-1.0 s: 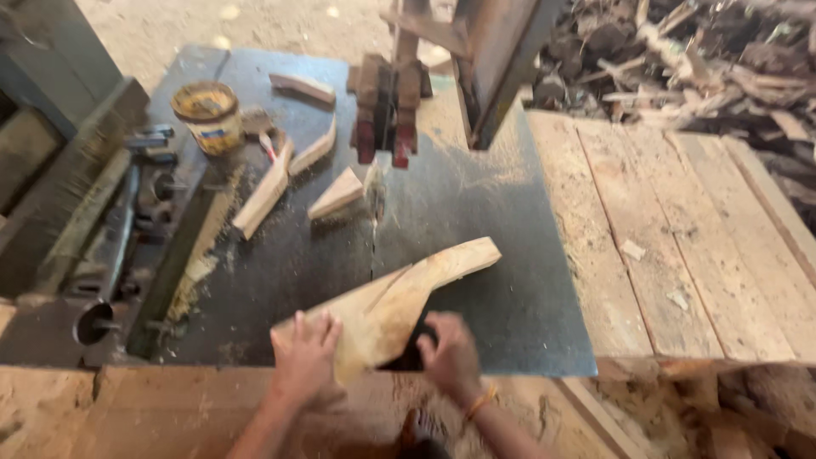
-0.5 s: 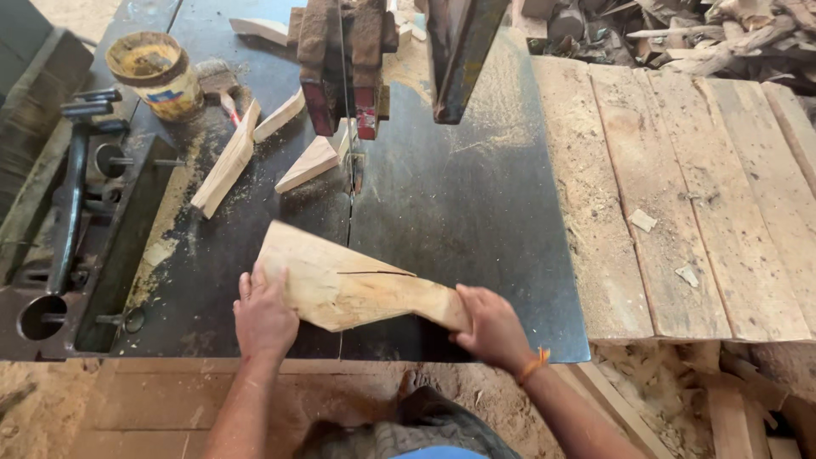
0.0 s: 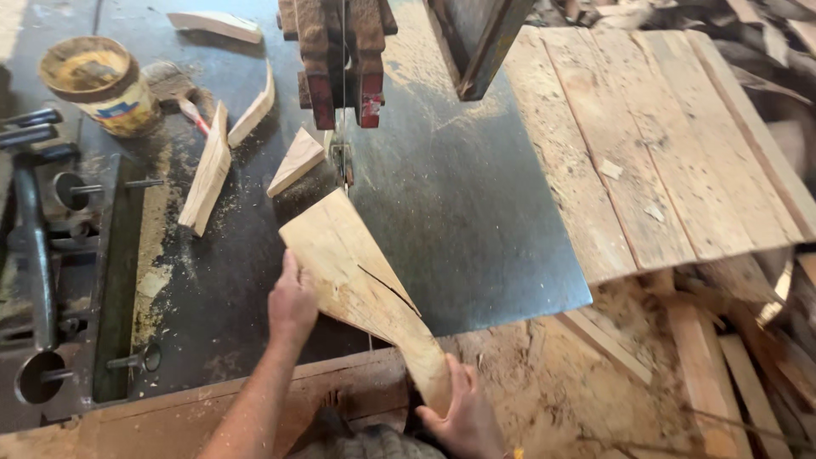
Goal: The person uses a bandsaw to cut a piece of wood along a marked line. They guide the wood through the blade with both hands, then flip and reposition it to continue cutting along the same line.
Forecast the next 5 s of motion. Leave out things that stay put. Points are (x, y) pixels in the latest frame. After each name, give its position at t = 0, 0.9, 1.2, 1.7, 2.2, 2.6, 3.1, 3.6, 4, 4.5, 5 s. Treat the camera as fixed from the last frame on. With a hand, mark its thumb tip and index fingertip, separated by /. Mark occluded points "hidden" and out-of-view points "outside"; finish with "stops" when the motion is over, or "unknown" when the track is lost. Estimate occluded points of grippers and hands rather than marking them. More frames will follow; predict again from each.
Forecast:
large pale tapered wooden piece with a dark line: (361, 283) (356, 279) (354, 272) (354, 264) (351, 259) (351, 254) (352, 249) (352, 245) (352, 242) (352, 238) (350, 233)
left hand: (307, 276)/(287, 255) (325, 263)/(295, 234) (323, 253)/(296, 228) (321, 247)/(295, 223) (317, 242)/(294, 220) (317, 239)/(293, 217) (320, 236)/(294, 216) (327, 240)/(295, 221) (328, 237)/(295, 218) (328, 232)/(296, 213) (324, 226)/(295, 209)
right hand: (420, 412)/(451, 350) (374, 413)/(420, 365) (366, 406)/(413, 359) (366, 395)/(412, 352) (362, 388)/(410, 344) (361, 384)/(408, 340) (364, 379)/(410, 338) (364, 372)/(408, 332) (367, 369)/(410, 329) (369, 363)/(411, 323) (367, 355)/(408, 318)

